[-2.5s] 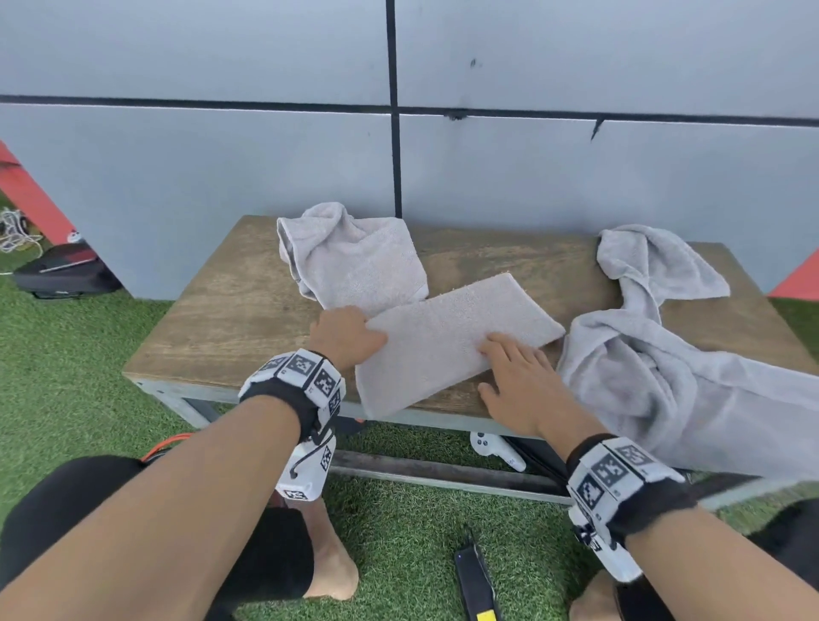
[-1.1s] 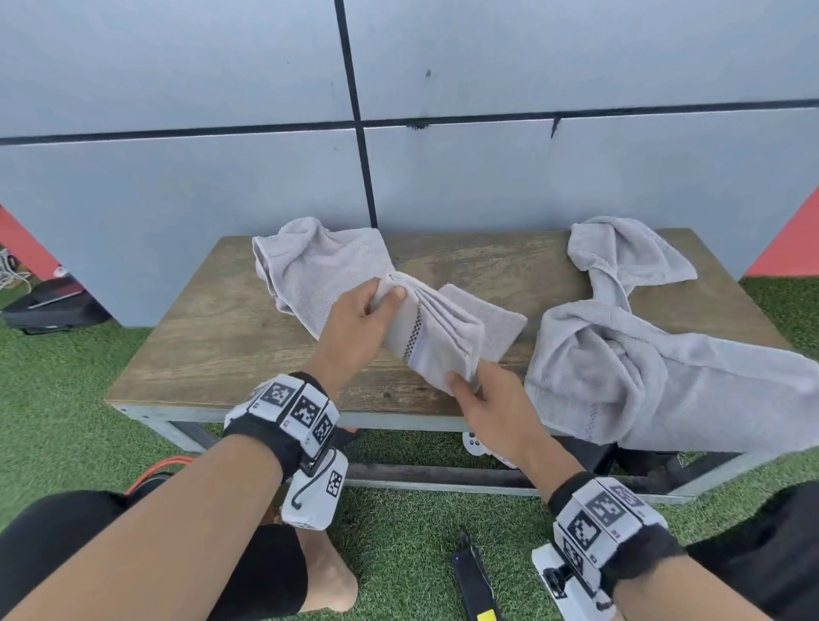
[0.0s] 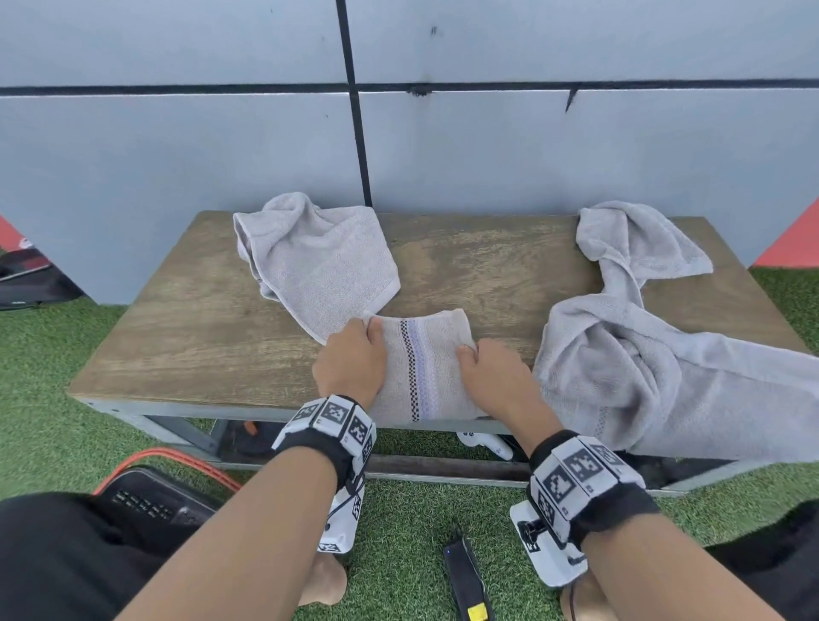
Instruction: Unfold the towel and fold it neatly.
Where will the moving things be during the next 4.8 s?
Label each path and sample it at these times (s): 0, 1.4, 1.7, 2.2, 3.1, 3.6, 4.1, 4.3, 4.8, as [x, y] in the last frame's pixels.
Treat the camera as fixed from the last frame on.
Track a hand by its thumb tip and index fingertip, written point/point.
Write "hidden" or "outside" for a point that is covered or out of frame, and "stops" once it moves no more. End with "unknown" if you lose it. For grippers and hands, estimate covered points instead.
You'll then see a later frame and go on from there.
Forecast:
light grey towel with checkered stripe: [424, 366] [417, 367] [432, 359] [435, 353] [437, 378] [439, 377] [387, 391] [288, 395] [53, 503]
left hand: [376, 316]/[364, 342] [416, 344]/[409, 310] [395, 344]/[377, 310] [406, 360]/[400, 321] [405, 385]/[388, 355] [412, 385]/[392, 365] [372, 373]/[361, 379] [263, 391]/[260, 382] [42, 506]/[44, 516]
right hand: [461, 342]/[470, 367] [425, 350]/[424, 315] [444, 350]/[480, 364] [440, 357]/[445, 318] [447, 389]/[456, 345] [443, 390]/[454, 345] [392, 355]/[445, 332] [316, 371]/[349, 353] [101, 465]/[110, 395]

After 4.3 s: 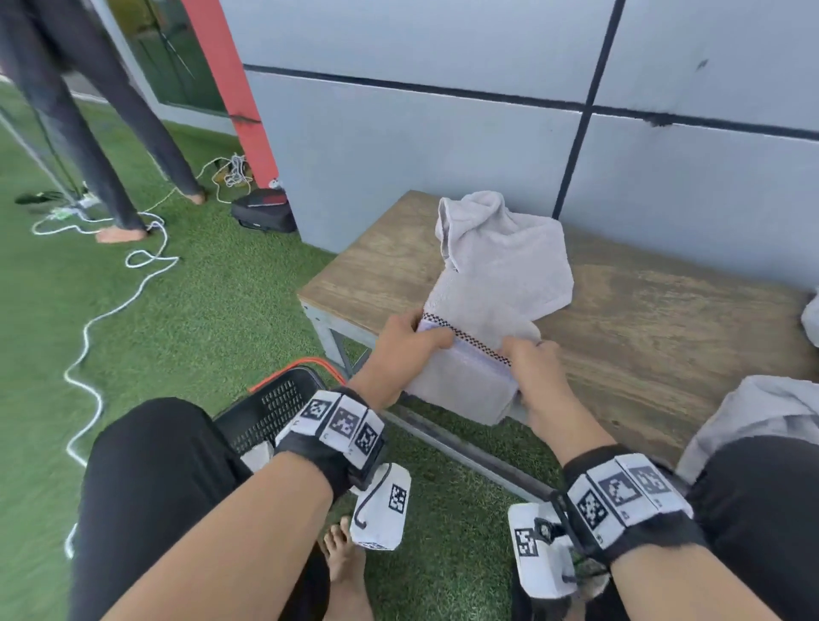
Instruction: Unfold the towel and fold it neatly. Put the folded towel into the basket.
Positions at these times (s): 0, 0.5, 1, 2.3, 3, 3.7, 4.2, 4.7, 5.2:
light grey towel with checkered stripe: [468, 352] [292, 360] [275, 403] [300, 440] [313, 429] stops
light grey towel with checkered stripe: [507, 253] [507, 253] [507, 253] [507, 253] [507, 253] [507, 253] [509, 259] [499, 234] [530, 275]
left hand: [450, 341]/[452, 334] [275, 361]/[271, 369] [280, 416]/[280, 426] [274, 453]/[257, 457] [266, 388]/[274, 393] [432, 294]/[434, 301] [485, 294]/[504, 289] [509, 273]/[533, 252] [464, 255]/[474, 253]
right hand: [489, 344]/[512, 342] [322, 349]/[339, 304] [286, 403]/[294, 353] [315, 459]/[321, 444] [281, 402]/[290, 400] [465, 304]/[470, 291] [493, 329]/[507, 302] [530, 271]/[525, 279] [623, 214]/[618, 246]

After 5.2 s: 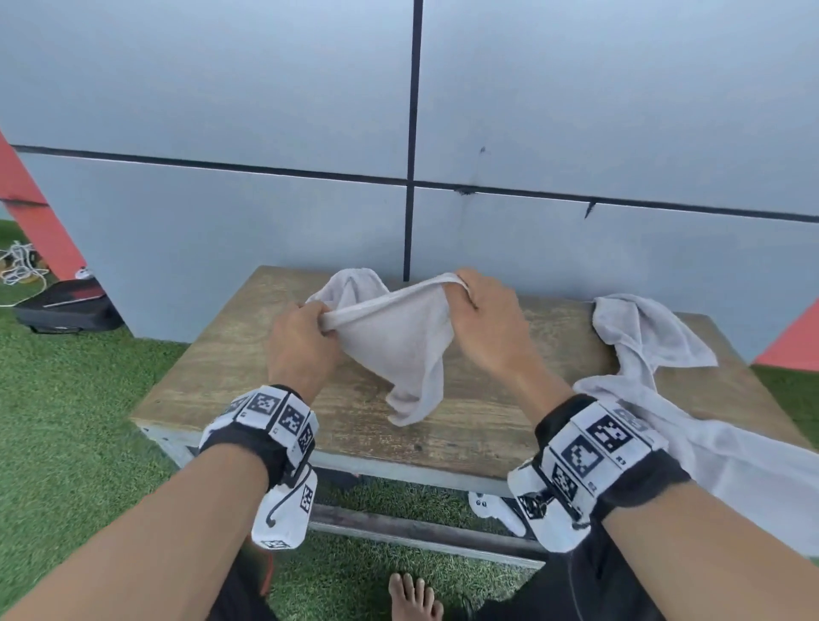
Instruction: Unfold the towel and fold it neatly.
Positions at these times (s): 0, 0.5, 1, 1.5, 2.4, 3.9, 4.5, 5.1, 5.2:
light grey towel with checkered stripe: [394, 330] [422, 343] [431, 365] [413, 363] [413, 361] [436, 409] [428, 331] [452, 252] [452, 248]
left hand: [324, 334]/[334, 330] [321, 313]/[304, 331] [339, 311]/[333, 332] [369, 331]/[350, 340] [361, 350]/[343, 380] [409, 421]/[392, 442] [415, 303]/[410, 310] [380, 192]/[383, 200] [387, 181]/[387, 186]
right hand: [452, 281]/[455, 309] [540, 284]/[537, 309] [530, 313]/[545, 282] [458, 310]/[446, 312] [403, 286]/[413, 293] [453, 405]/[470, 426] [444, 293]/[458, 315] [523, 197]/[514, 203] [519, 192]/[510, 197]

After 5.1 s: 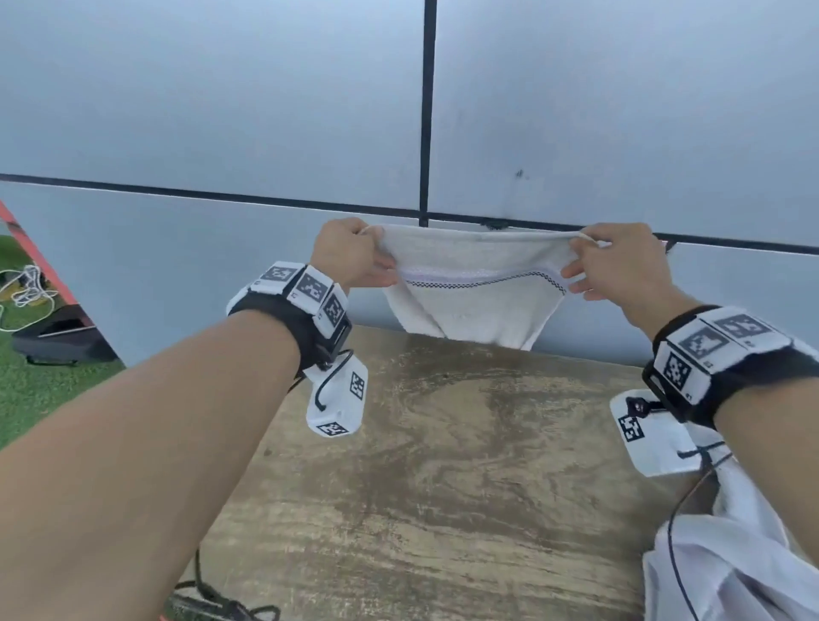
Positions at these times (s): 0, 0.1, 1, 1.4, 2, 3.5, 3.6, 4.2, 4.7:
light grey towel with checkered stripe: [477, 284] [479, 278] [445, 389] [446, 465] [416, 547] [423, 572] [421, 583] [426, 483] [431, 496]
left hand: [378, 234]/[382, 245] [387, 220]/[387, 227] [327, 391]/[303, 409] [295, 478]/[252, 510] [249, 516]/[210, 569] [285, 567]/[257, 607] [281, 543]/[248, 589] [321, 359]/[327, 371] [354, 381]/[353, 379]
right hand: [578, 243]/[564, 251] [572, 236]/[559, 244] [565, 438]/[563, 442] [595, 554]/[593, 574] [602, 600]/outside outside outside [539, 384]/[546, 396] [506, 399]/[516, 401]

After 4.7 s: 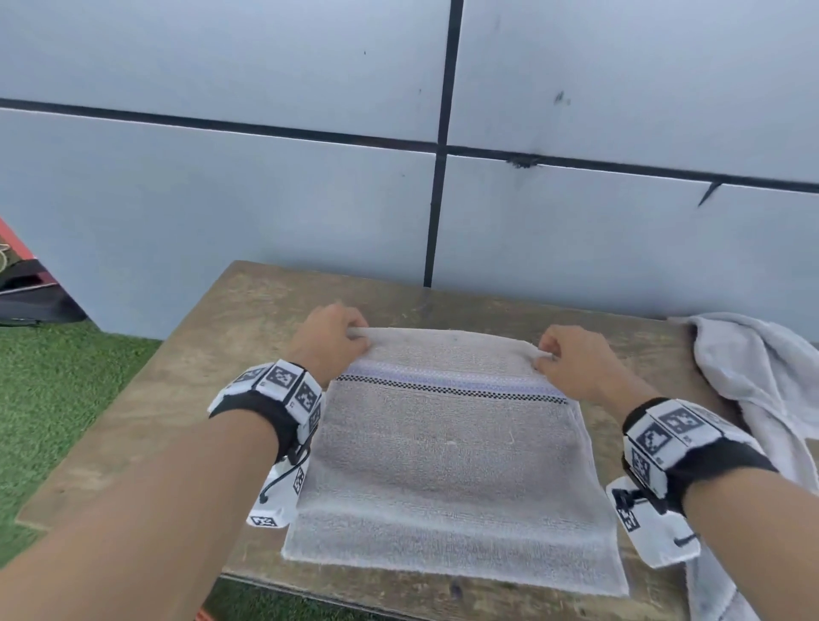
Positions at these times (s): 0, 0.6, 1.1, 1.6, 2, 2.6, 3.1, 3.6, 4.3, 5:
light grey towel with checkered stripe: [454, 455] [481, 529] outside outside outside outside outside outside outside [550, 291]
left hand: [367, 337]/[364, 335] [470, 442]/[473, 408] [554, 512]/[555, 501] [586, 531]/[586, 523] [559, 519]/[555, 517] [545, 560]/[528, 581] [524, 551]/[455, 595] [412, 530]/[398, 591] [376, 525]/[390, 535] [224, 27]/[246, 62]
right hand: [532, 353]/[542, 356] [524, 438]/[524, 441] [581, 500]/[586, 501] [608, 511]/[586, 510] [578, 536]/[570, 547] [664, 525]/[673, 564] [796, 443]/[803, 485] outside/[814, 408] outside/[805, 412] outside

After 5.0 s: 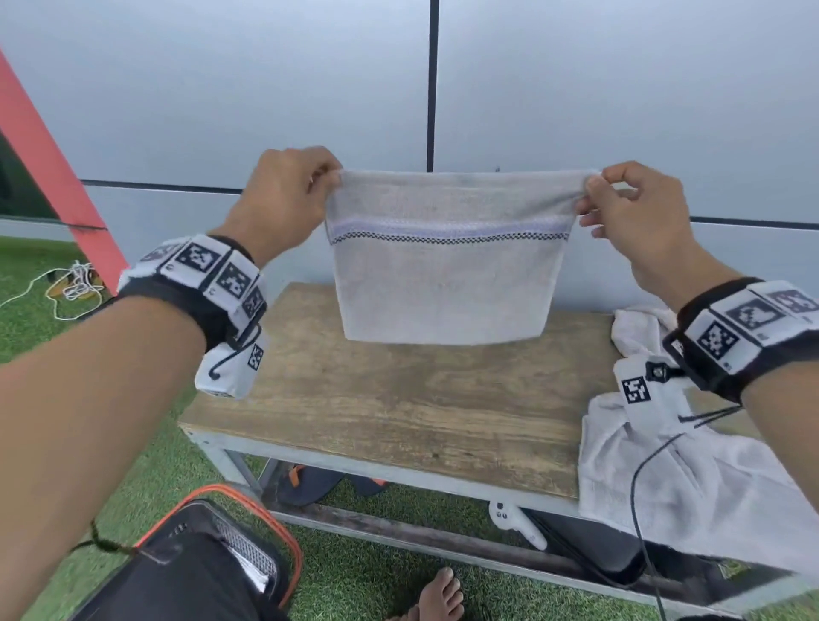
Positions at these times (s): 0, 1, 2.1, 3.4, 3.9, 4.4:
light grey towel with checkered stripe: [450, 259] [440, 423] [441, 414] [443, 377] [440, 406] [439, 408]
left hand: [334, 175]/[337, 182] [350, 379]/[353, 386] [359, 370]/[356, 380] [353, 393]/[348, 382] [350, 417]/[340, 433] [341, 422]/[333, 425]
right hand: [590, 176]/[589, 186] [534, 385]/[542, 404] [517, 372]/[520, 377] [545, 404]/[540, 395] [538, 421]/[548, 438] [542, 440]/[553, 447]

